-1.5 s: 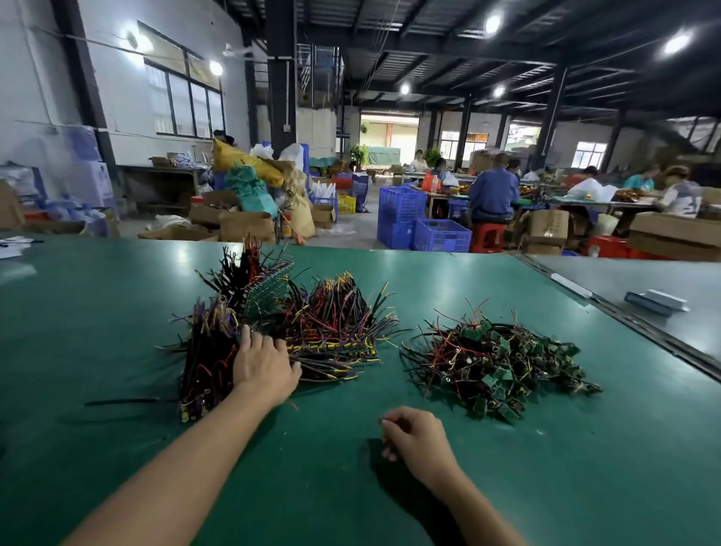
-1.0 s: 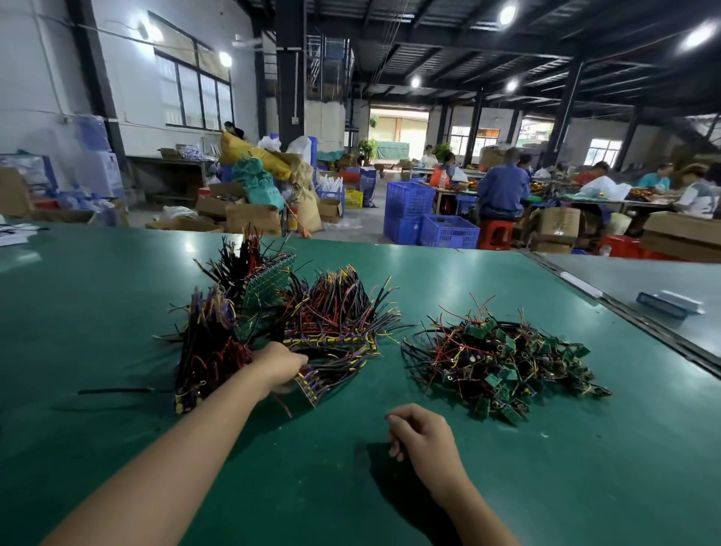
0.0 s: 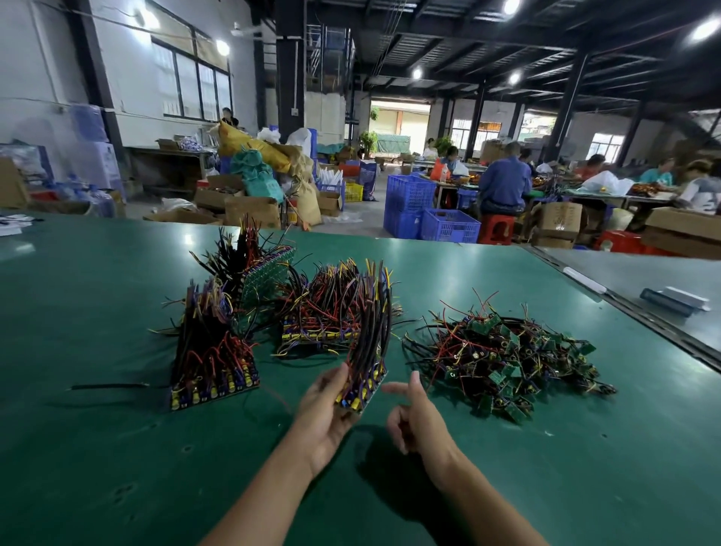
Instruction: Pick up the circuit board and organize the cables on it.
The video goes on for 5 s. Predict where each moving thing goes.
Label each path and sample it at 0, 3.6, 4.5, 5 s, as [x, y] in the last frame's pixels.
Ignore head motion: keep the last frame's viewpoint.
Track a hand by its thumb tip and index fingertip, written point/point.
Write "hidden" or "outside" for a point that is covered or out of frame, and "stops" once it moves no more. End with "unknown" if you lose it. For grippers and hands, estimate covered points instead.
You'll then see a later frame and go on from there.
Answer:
circuit board strip with wires: [365, 366] hidden [384, 470] [384, 470]
small circuit board with wires: hidden hidden [371, 374] [389, 375]

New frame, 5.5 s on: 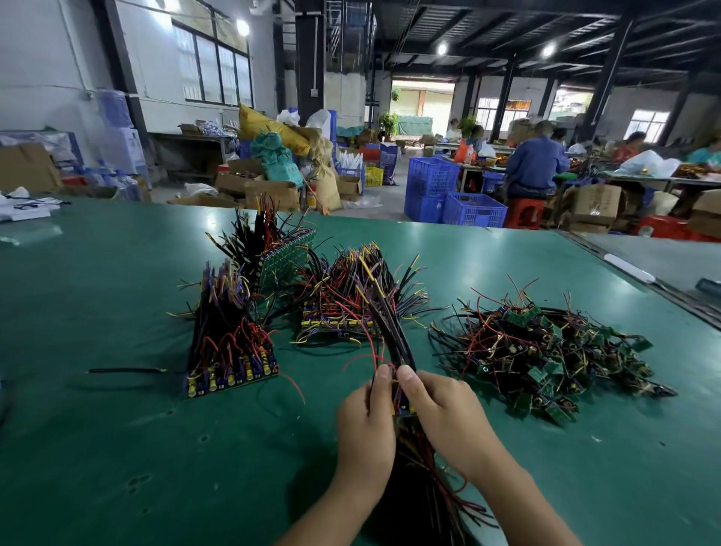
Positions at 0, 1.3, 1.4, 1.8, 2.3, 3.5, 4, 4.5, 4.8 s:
small circuit board with wires: [402, 371] [409, 378] [416, 374] [441, 367] [426, 368] [390, 378] [399, 399] [405, 396] [408, 398]
small circuit board with wires: hidden [374, 378] [378, 374] [336, 368] [352, 377] [329, 395] stops
left hand: [383, 367]/[397, 397] [358, 371]/[381, 390] [360, 361]/[380, 398] [332, 364]/[325, 405] [356, 368]/[339, 377] [392, 381]/[395, 385] [396, 395]/[395, 393] [399, 389]/[392, 396] [402, 398]/[396, 396]
right hand: [403, 371]/[425, 414] [414, 353]/[404, 418] [422, 351]/[406, 406] [435, 355]/[407, 368] [413, 367]/[401, 365] [396, 403]/[395, 385] [406, 399]/[422, 409] [407, 407]/[405, 387] [408, 388]/[411, 386]

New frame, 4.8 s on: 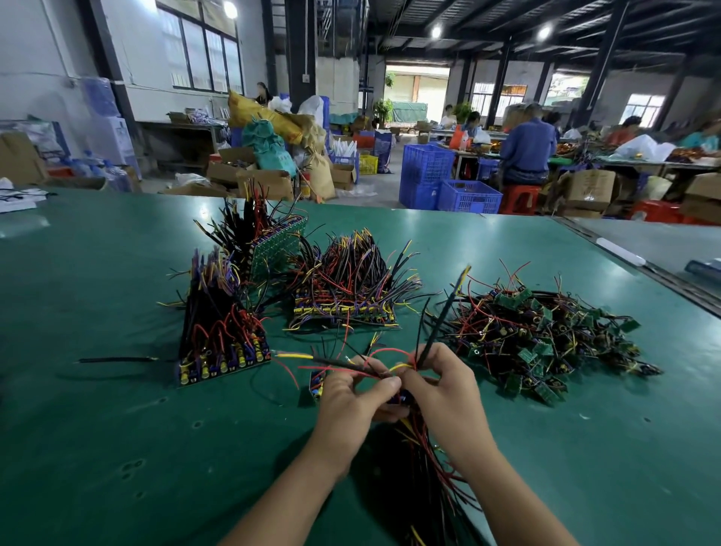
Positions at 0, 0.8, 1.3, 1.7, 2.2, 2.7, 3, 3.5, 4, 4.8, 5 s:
small circuit board with wires: [400, 381] [399, 376] [399, 378] [400, 379] [409, 377] [432, 377] [422, 376] [414, 359] [405, 369] [375, 383] [370, 376]
left hand: [394, 381]/[388, 378] [392, 368]/[383, 371] [394, 368]/[412, 386] [394, 369]/[414, 390] [383, 362]/[405, 395] [385, 382]/[379, 374] [407, 385]/[381, 356] [372, 348]/[396, 356] [382, 359]/[387, 341] [371, 346]/[387, 341] [359, 340]/[393, 329]
right hand: [400, 371]/[403, 369] [394, 353]/[409, 397] [401, 350]/[411, 406] [394, 355]/[394, 402] [407, 351]/[413, 397] [408, 381]/[410, 342] [403, 366]/[400, 347] [397, 368]/[394, 342] [409, 376]/[394, 347] [368, 407]/[355, 345] [361, 397]/[360, 351]

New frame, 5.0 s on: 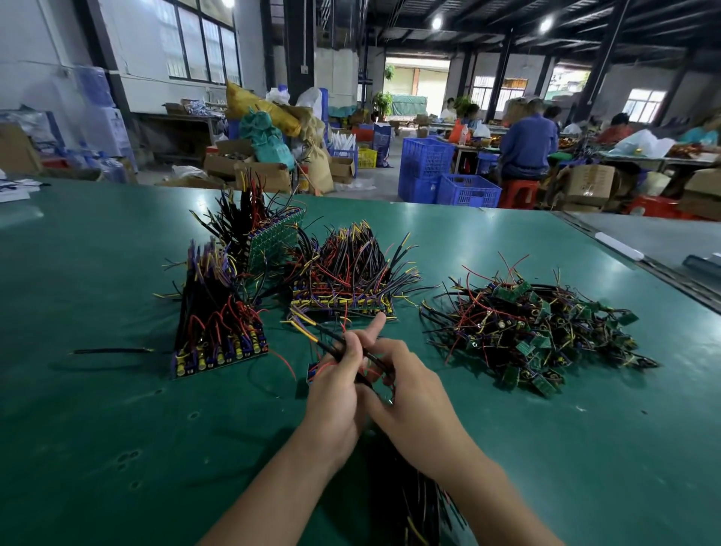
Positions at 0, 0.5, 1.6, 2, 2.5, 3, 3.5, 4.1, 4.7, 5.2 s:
small circuit board with wires: [367, 367] [379, 346] [444, 376] [512, 409] stops
small circuit board with wires: [313, 370] hidden [337, 339] [392, 363] [404, 363] [418, 369] [412, 366] [427, 361] [409, 362] [402, 360]
left hand: [357, 331]/[390, 320] [356, 336]/[352, 319] [336, 344]/[314, 332] [428, 394]/[377, 365] [415, 375]/[397, 380] [414, 381]/[393, 384] [412, 381]/[398, 396] [433, 400]/[408, 430] [407, 359]/[406, 379] [401, 359]/[412, 382]
right hand: [358, 389]/[357, 343] [397, 372]/[373, 339] [450, 366]/[441, 345] [408, 371]/[416, 397] [426, 362]/[408, 374] [422, 380]/[421, 366] [417, 380]/[417, 367] [444, 353]/[439, 356] [424, 359]/[416, 357] [408, 365]/[403, 368]

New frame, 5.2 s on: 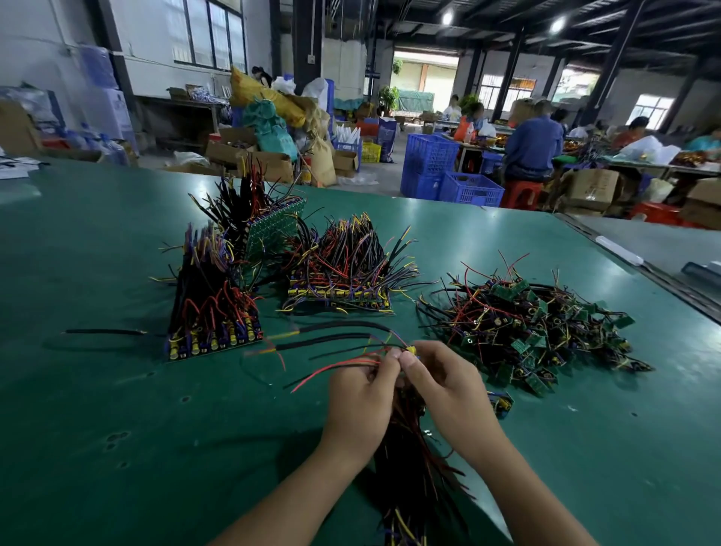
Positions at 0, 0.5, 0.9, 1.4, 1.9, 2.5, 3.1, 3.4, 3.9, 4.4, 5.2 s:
small circuit board with wires: [397, 351] [401, 350] [407, 354] [409, 353] [414, 364] [413, 360] [449, 355] [449, 361] [452, 362] [445, 352] [447, 353]
left hand: [396, 350]/[406, 374] [407, 353]/[423, 378] [412, 354]/[415, 395] [420, 353]/[410, 392] [407, 356]/[407, 387] [409, 356]/[424, 391] [391, 353]/[400, 387] [403, 367]/[394, 394] [402, 382]/[367, 411] [417, 391]/[386, 419] [413, 357]/[405, 353]
right hand: [403, 357]/[397, 360] [413, 351]/[417, 381] [420, 354]/[426, 385] [420, 347]/[429, 403] [431, 345]/[441, 409] [426, 349]/[413, 358] [440, 339]/[434, 353] [437, 358]/[426, 341] [467, 327]/[455, 366] [428, 343]/[413, 338] [430, 350]/[417, 340]

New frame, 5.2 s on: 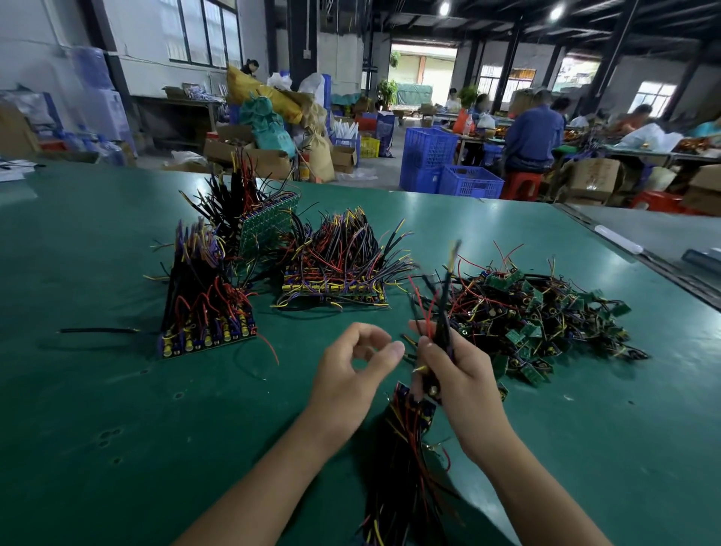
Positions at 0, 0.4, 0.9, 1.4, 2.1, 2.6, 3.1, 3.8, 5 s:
circuit board strip with wires: [406, 445] [406, 445] [406, 445] [411, 440] [393, 346] [410, 340] [391, 350] [393, 342] [359, 341]
small circuit board with wires: [437, 343] [393, 359] [474, 312] [450, 361] hidden hidden hidden hidden hidden
left hand: [400, 348]/[394, 345] [403, 345]/[400, 335] [380, 331]/[382, 330] [398, 416]/[426, 379] [376, 366]/[378, 334] [392, 364]/[392, 350] [375, 357]/[385, 364] [395, 356]/[395, 352] [355, 355]/[392, 369]
right hand: [420, 341]/[406, 332] [387, 375]/[385, 376] [476, 324]/[471, 302] [444, 363]/[448, 348] [445, 349]/[436, 337] [389, 371]/[393, 362] [406, 353]/[388, 360] [407, 368]/[400, 329] [400, 355]/[377, 347]

